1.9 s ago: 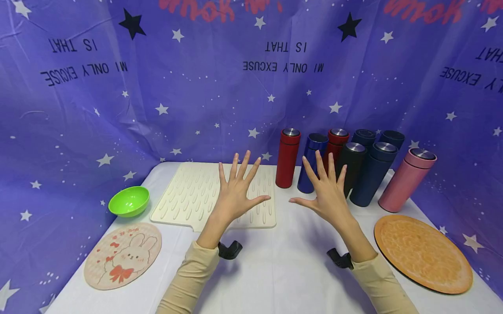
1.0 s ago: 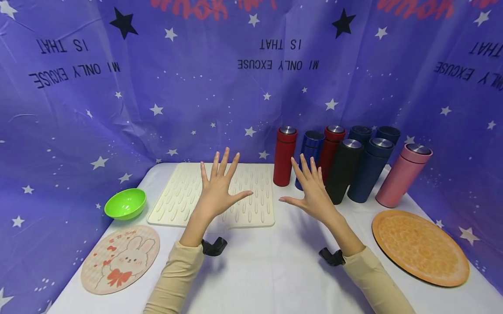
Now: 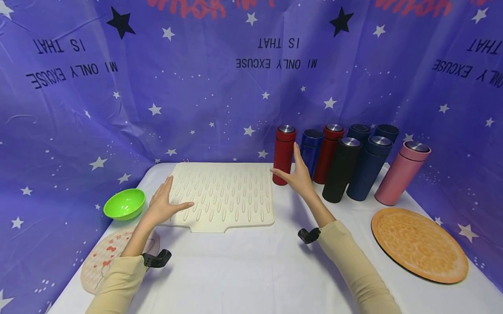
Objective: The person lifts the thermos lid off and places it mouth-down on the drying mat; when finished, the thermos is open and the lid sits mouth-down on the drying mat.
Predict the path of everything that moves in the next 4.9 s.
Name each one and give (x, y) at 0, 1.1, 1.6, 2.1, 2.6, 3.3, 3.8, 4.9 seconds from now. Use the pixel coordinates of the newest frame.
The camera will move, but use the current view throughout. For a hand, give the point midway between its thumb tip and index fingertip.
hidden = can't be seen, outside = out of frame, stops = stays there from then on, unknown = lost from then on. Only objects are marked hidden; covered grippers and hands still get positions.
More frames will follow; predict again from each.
red thermos body: (283, 160) (283, 160) (283, 161) (282, 165) (290, 184) (294, 192) (291, 191) (284, 210)
red thermos lid with steel top: (286, 132) (286, 132) (285, 134) (282, 136) (286, 151) (273, 167) (265, 176) (246, 201)
left hand: (179, 190) (180, 215) (180, 215) (180, 215) (180, 215) (190, 205) (230, 183) (251, 204)
right hand: (283, 156) (286, 147) (285, 148) (284, 153) (292, 169) (287, 181) (281, 188) (271, 207)

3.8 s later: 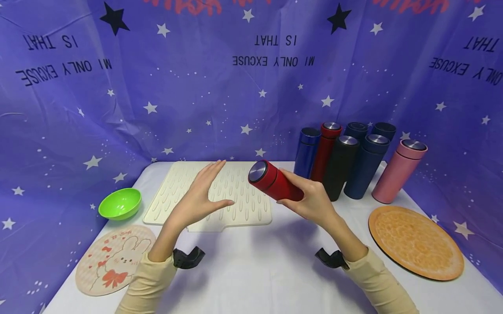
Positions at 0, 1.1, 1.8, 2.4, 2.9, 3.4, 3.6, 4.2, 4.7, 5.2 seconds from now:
red thermos body: (288, 190) (281, 210) (281, 208) (282, 202) (283, 202) (286, 210) (285, 206) (286, 208) (287, 203) (288, 208)
red thermos lid with steel top: (262, 174) (243, 200) (242, 200) (242, 194) (242, 192) (247, 199) (246, 196) (247, 199) (245, 194) (248, 199)
left hand: (227, 183) (247, 203) (246, 204) (246, 195) (244, 193) (248, 200) (247, 197) (250, 199) (247, 192) (249, 200)
right hand: (278, 187) (268, 206) (266, 209) (265, 204) (265, 204) (270, 206) stops

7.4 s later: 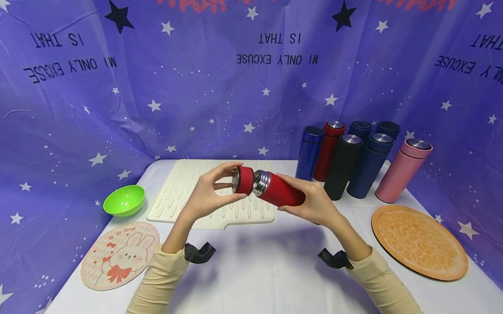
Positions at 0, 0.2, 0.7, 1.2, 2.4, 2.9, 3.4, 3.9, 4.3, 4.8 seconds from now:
red thermos body: (286, 194) (285, 195) (288, 190) (288, 176) (281, 159) (279, 154) (280, 154) stops
red thermos lid with steel top: (243, 180) (233, 175) (199, 164) (189, 172) (184, 171) stops
left hand: (241, 180) (232, 175) (197, 165) (188, 170) (181, 168) (181, 168) (187, 166) (189, 193) (187, 201) (188, 204)
right hand: (277, 194) (277, 190) (285, 176) (289, 163) (282, 149) (280, 143) (280, 144) (280, 142) stops

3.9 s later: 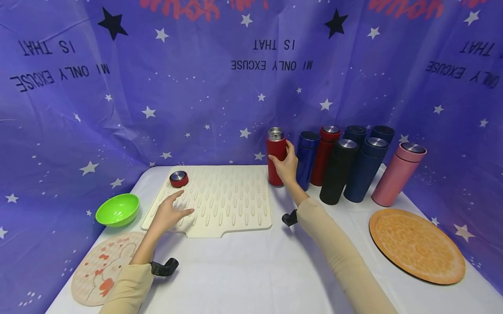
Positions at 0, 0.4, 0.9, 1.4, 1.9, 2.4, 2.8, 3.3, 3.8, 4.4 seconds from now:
glossy blue thermos body: (306, 161) (306, 161) (306, 161) (306, 161) (306, 161) (306, 161) (306, 164) (305, 164) (305, 167) (302, 178)
glossy blue thermos lid: (309, 139) (309, 139) (309, 139) (309, 139) (309, 139) (309, 139) (310, 138) (309, 138) (303, 140) (297, 146)
left hand: (185, 200) (183, 208) (183, 211) (184, 214) unknown
right hand: (276, 147) (278, 146) (280, 148) (280, 156) (294, 161) (310, 155) (309, 151) (309, 150) (305, 152) (301, 159)

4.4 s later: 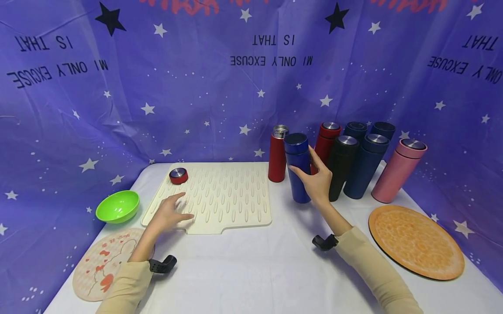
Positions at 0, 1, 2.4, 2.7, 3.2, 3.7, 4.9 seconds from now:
glossy blue thermos body: (299, 174) (296, 188) (285, 204) (285, 200) (284, 205) (289, 200) (290, 205)
glossy blue thermos lid: (296, 143) (278, 162) (249, 199) (248, 191) (248, 199) (252, 192) (253, 195)
left hand: (186, 205) (238, 175) (253, 201) (252, 193) (253, 201) (255, 193) (254, 196)
right hand: (300, 156) (290, 175) (269, 206) (268, 203) (270, 206) (272, 203) (275, 205)

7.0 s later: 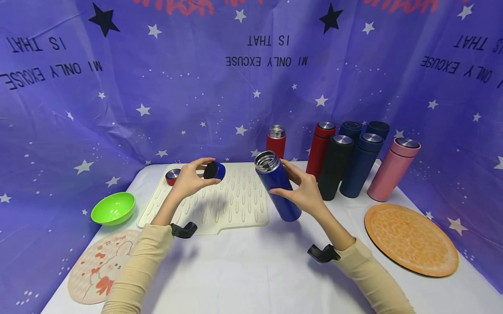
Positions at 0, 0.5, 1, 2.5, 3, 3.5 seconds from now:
glossy blue thermos body: (279, 187) (278, 181) (275, 178) (279, 170) stops
glossy blue thermos lid: (215, 172) (205, 170) (203, 171) stops
left hand: (216, 171) (207, 169) (203, 170) (195, 187) (192, 202) (193, 207)
right hand: (275, 176) (278, 170) (275, 167) (282, 158) stops

